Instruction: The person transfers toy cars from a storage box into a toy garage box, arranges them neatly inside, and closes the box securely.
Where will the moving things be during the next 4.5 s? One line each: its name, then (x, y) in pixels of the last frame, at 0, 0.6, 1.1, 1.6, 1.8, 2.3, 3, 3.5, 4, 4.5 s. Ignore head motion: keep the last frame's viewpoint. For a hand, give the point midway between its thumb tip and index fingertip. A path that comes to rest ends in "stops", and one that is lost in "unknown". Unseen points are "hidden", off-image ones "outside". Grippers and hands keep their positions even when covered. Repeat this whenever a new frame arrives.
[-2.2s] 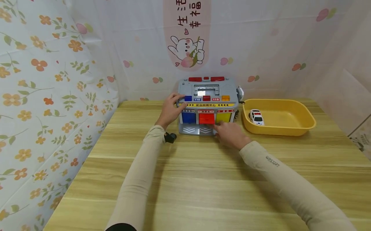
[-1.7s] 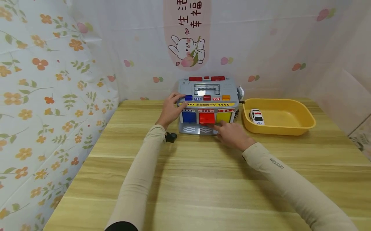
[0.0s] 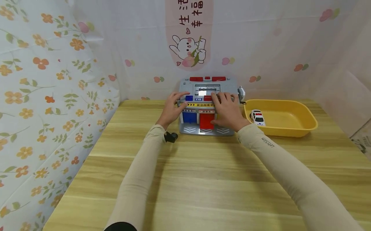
right hand: (213, 108) (214, 105) (214, 103) (213, 104) (213, 105) (229, 103) (259, 114) (255, 118) stops

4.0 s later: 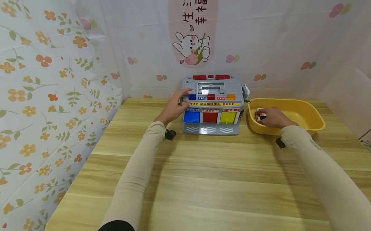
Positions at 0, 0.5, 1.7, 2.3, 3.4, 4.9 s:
white toy police car: (261, 115) (261, 115) (265, 113) (270, 112) (263, 113) (246, 123)
right hand: (260, 119) (261, 118) (263, 118) (266, 116) (261, 119) (245, 131)

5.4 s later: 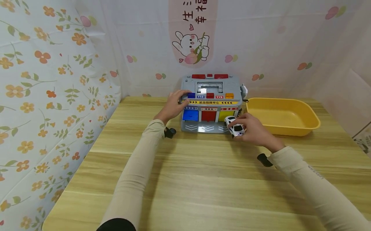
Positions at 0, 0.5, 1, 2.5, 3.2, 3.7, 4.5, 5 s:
white toy police car: (234, 126) (223, 129) (211, 129) (192, 128) (190, 127) (190, 125) (191, 122) hidden
right hand: (234, 134) (223, 135) (211, 136) (193, 129) (192, 131) (190, 129) (196, 134) (196, 135)

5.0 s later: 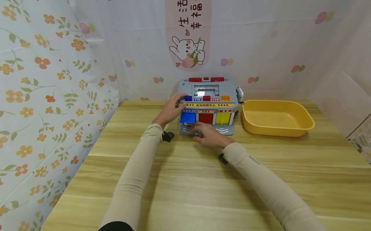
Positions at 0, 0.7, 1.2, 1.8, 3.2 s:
left hand: (190, 99) (190, 99) (190, 106) stops
right hand: (193, 137) (198, 134) (205, 128) (227, 99) (230, 104)

